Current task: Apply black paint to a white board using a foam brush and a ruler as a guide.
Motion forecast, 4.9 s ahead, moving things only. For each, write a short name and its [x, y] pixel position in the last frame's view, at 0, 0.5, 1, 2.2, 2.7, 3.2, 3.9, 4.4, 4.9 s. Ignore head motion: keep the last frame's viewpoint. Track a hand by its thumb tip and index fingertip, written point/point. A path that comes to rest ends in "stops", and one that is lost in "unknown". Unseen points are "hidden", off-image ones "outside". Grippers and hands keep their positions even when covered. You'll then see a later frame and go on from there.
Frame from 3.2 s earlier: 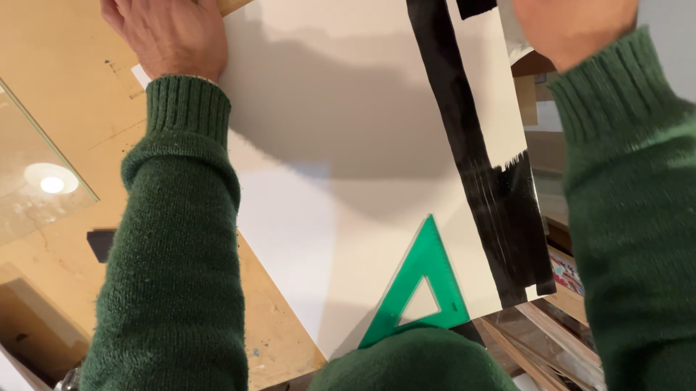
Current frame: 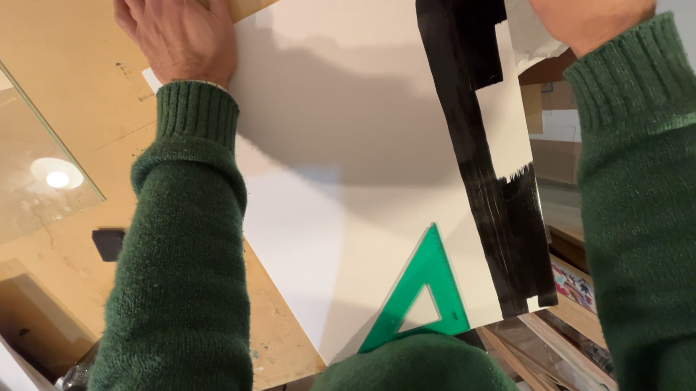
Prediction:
black foam brush with wooden handle: hidden [540, 85] [559, 206] hidden [518, 148] [540, 236] [539, 136] [538, 41] [531, 162]

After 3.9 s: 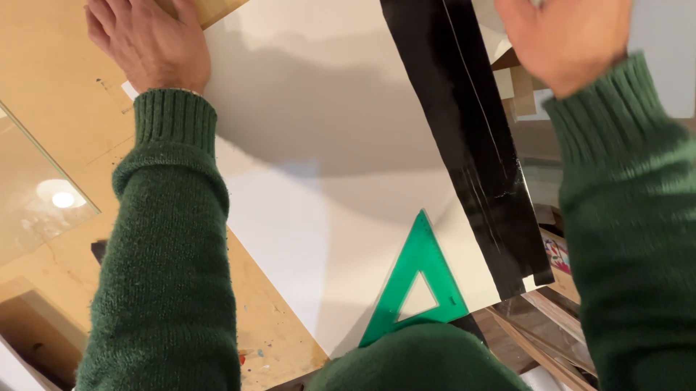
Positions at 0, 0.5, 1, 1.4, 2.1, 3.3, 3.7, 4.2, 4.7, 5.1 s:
black foam brush with wooden handle: [519, 105] [508, 5] [514, 133] [541, 219] [542, 76] [471, 9] [507, 122] [540, 212] [546, 274] [540, 298]
right hand: [534, 26]/[524, 18] [502, 24]/[495, 15] [529, 151]/[530, 142] [553, 243]/[553, 227] [567, 102]/[579, 95] [488, 34]/[490, 22] [513, 146]/[523, 135] [546, 237]/[554, 221] [556, 298]/[562, 285] [553, 320]/[559, 308]

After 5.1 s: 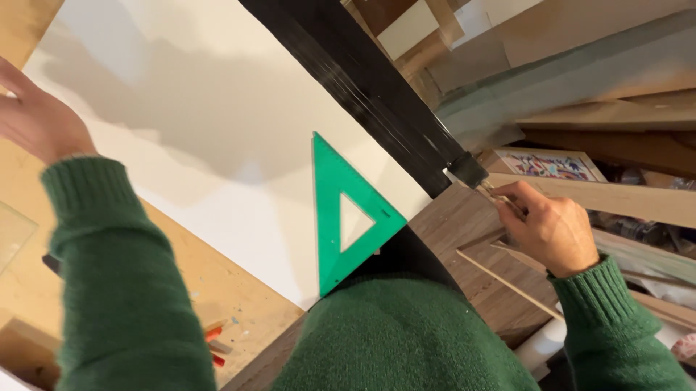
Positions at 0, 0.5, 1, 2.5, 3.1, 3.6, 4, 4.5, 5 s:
black foam brush with wooden handle: [484, 188] [470, 162] [486, 189] [477, 166] [484, 175] [460, 172] [500, 181] [451, 194] [444, 223]
green triangular ruler: [349, 217] [349, 217] [349, 217] [347, 209] [347, 209] [346, 210] [338, 223] [255, 303] [265, 302]
left hand: [8, 72]/[27, 78] [214, 224]/[174, 215] [302, 233]/[276, 216] [371, 244]/[357, 216] [372, 243]/[359, 216] [371, 244]/[359, 218] [366, 251]/[353, 231] [296, 319]/[274, 305] [300, 320]/[281, 305]
right hand: [500, 205]/[505, 192] [482, 179]/[486, 166] [498, 206]/[500, 193] [487, 179]/[491, 168] [497, 189]/[498, 175] [473, 186]/[476, 175] [514, 199]/[516, 183] [472, 209]/[468, 191] [469, 241]/[469, 225]

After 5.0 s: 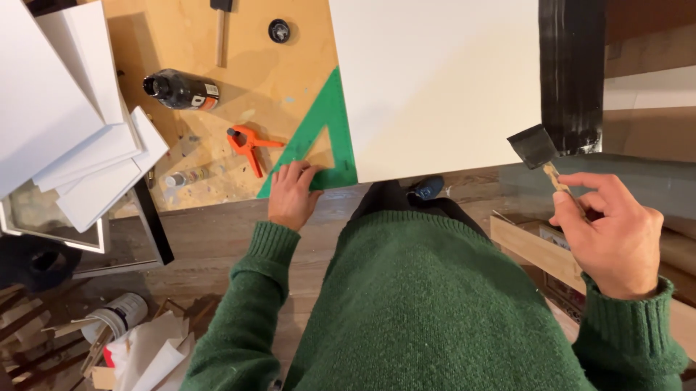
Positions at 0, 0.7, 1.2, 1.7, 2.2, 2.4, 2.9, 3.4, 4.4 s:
black foam brush with wooden handle: [550, 171] [508, 168] [501, 161] [457, 129] [415, 115] [408, 116] [408, 117] [403, 116] [474, 117]
left hand: [319, 194]/[319, 167] [317, 196]/[315, 168] [319, 196]/[316, 166] [334, 155]/[345, 134] stops
right hand: [562, 196]/[570, 185] [518, 194]/[527, 179] [524, 184]/[526, 175] [486, 128]/[483, 122] [435, 101]/[434, 110] [424, 101]/[425, 111] [422, 103]/[426, 112] [417, 102]/[421, 111] [497, 104]/[496, 110]

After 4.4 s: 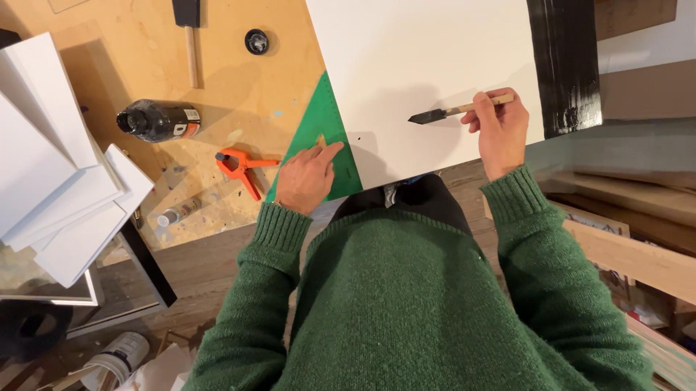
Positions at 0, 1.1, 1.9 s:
black foam brush with wooden handle: [460, 110] [496, 106] [546, 99]
right hand: [482, 94]/[481, 100] [521, 90]/[521, 98] [573, 86]/[575, 93]

